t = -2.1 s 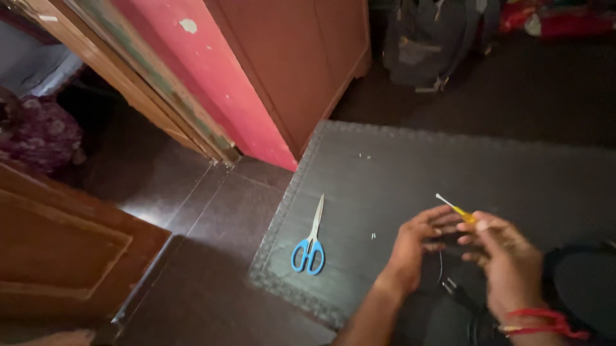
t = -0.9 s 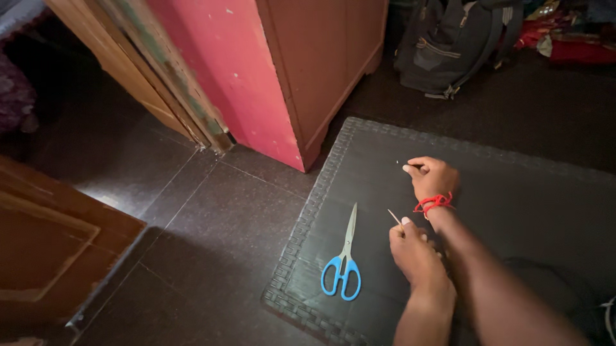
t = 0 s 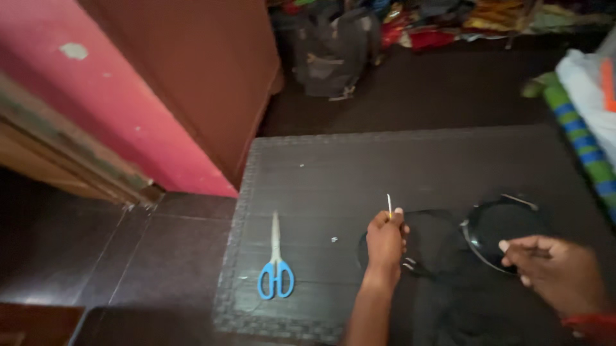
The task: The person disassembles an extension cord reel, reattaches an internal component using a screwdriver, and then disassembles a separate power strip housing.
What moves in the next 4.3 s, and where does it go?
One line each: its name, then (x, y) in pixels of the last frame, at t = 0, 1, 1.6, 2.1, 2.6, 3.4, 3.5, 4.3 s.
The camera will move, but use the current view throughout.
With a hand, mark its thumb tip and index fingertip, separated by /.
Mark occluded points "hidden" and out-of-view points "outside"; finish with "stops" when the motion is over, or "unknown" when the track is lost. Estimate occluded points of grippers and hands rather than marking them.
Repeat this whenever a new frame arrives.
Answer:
yellow-handled screwdriver: (391, 215) (470, 249) (479, 243) (463, 238) (463, 240) (459, 241) (458, 241) (453, 230)
round black cord reel with cord: (505, 234) (482, 255) (467, 283) (465, 278) (473, 280) (470, 274) stops
left hand: (398, 209)/(403, 225) (500, 258)/(471, 260) (508, 272)/(483, 234) (508, 259)/(455, 251) (509, 256)/(470, 252) (500, 254)/(475, 250) (499, 252)/(474, 248) (456, 229)/(451, 252)
right hand: (504, 246)/(506, 253) (545, 238)/(545, 238) (531, 234)/(532, 237) (519, 237)/(523, 240) (536, 232)/(536, 232) (530, 229)/(529, 229) stops

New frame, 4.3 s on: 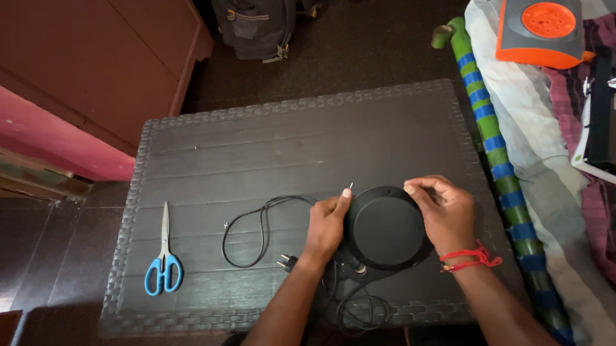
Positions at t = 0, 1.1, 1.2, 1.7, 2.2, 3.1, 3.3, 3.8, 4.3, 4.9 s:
yellow-handled screwdriver: (347, 192) (344, 204) (345, 205) (346, 205) (361, 204) (447, 189) (439, 192) (420, 200) (412, 205) (393, 209)
round black cord reel with cord: (387, 229) (384, 232) (385, 232) (386, 232) (391, 243) (399, 249) (399, 250) (388, 251) stops
left hand: (347, 191)/(348, 214) (335, 202)/(356, 204) (335, 201)/(353, 201) (335, 202)/(355, 204) (359, 201)/(358, 202) (410, 239)/(385, 201) (411, 239)/(389, 201) (404, 238)/(374, 208) stops
right hand: (408, 187)/(407, 184) (395, 194)/(395, 191) (395, 196)/(395, 191) (413, 183)/(401, 182) (414, 195)/(407, 186) (447, 174)/(440, 171) (436, 179)/(441, 160) (409, 195)/(418, 170) (403, 201)/(405, 176) (396, 203)/(386, 182)

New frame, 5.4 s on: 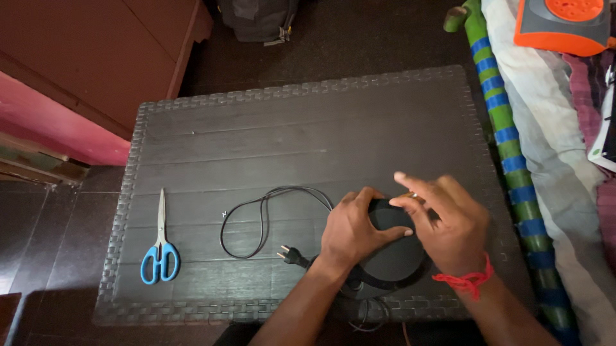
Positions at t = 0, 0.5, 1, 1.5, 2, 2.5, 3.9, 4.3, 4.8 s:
yellow-handled screwdriver: (410, 196) (399, 195) (396, 196) (404, 194) (407, 195) (405, 195) (411, 194) (413, 197) (407, 199)
right hand: (397, 199)/(400, 172) (401, 194)/(398, 179) (397, 190)/(389, 167) (403, 192)/(406, 178) (401, 193)/(396, 167) (402, 194)/(403, 179) (411, 189)/(408, 178) (403, 194)/(422, 192) (419, 199)/(399, 167)

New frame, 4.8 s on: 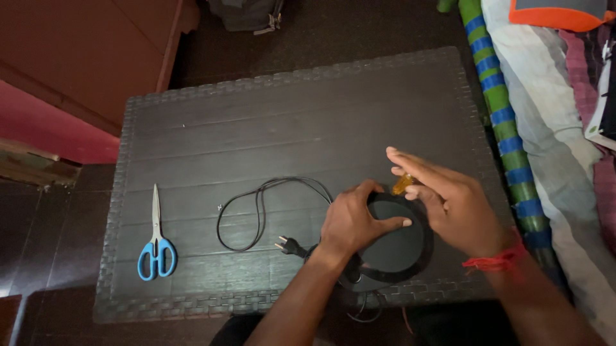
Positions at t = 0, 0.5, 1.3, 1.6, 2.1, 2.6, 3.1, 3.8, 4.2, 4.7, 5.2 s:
yellow-handled screwdriver: (403, 184) (406, 178) (408, 178) (410, 179) (404, 182) (394, 180) (427, 170) (300, 155) (236, 174) (169, 186) (164, 184)
round black cord reel with cord: (393, 239) (393, 237) (392, 237) (392, 238) (391, 238) (390, 238) (392, 237) (382, 218) (382, 218) hidden hidden
left hand: (408, 226)/(378, 193) (407, 222)/(378, 191) (408, 223)/(379, 193) (409, 226)/(378, 195) (407, 225)/(378, 193) (407, 226)/(378, 194) (401, 214)/(379, 192) (296, 179)/(296, 170) (231, 168)/(241, 169) (162, 180)/(172, 181) (159, 177)/(168, 181)
right hand: (415, 183)/(393, 150) (409, 177)/(402, 167) (393, 187)/(394, 149) (414, 178)/(404, 138) (408, 184)/(396, 175) (386, 184)/(394, 170) (425, 153)/(437, 159) (307, 164)/(300, 154) (253, 179)/(260, 160) (231, 192)/(229, 176) (189, 129)/(192, 119)

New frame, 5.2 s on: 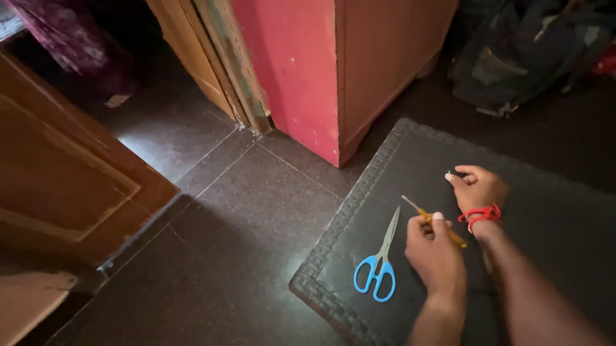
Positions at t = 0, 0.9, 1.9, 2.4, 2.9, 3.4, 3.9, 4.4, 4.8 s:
yellow-handled screwdriver: (434, 221) (497, 243) outside outside outside outside outside outside outside
left hand: (437, 213)/(438, 220) (502, 238)/(505, 244) outside outside outside outside outside outside outside
right hand: (449, 175)/(456, 169) (549, 295)/(544, 294) outside outside outside outside outside outside outside

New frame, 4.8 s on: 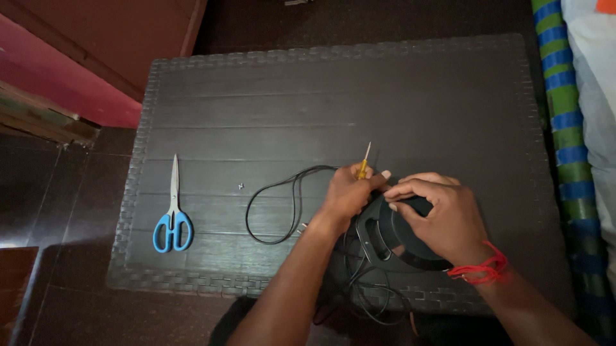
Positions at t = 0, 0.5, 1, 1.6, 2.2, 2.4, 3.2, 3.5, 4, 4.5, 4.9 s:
yellow-handled screwdriver: (363, 168) (364, 168) (395, 189) (454, 172) (435, 178) (431, 179) (426, 179) (412, 187) (420, 180) (412, 191) (428, 181)
round black cord reel with cord: (409, 229) (411, 228) (412, 241) (431, 229) (429, 215) (426, 212) (424, 213) (424, 213) (425, 215) (426, 213) (430, 214)
left hand: (387, 174)/(371, 184) (387, 173)/(378, 187) (387, 155)/(428, 165) (398, 215)/(372, 195) (421, 233)/(391, 186) (420, 230)/(391, 183) (417, 230)/(399, 188) (418, 230)/(398, 187) (416, 232)/(399, 193) (416, 231)/(403, 195) (416, 230)/(402, 185)
right hand: (391, 206)/(389, 195) (399, 198)/(394, 187) (388, 207)/(389, 179) (450, 168)/(447, 152) (435, 175)/(449, 143) (431, 177)/(440, 149) (416, 181)/(425, 154) (419, 179)/(413, 165) (411, 181)/(410, 154) (397, 194)/(413, 178) (417, 183)/(432, 168)

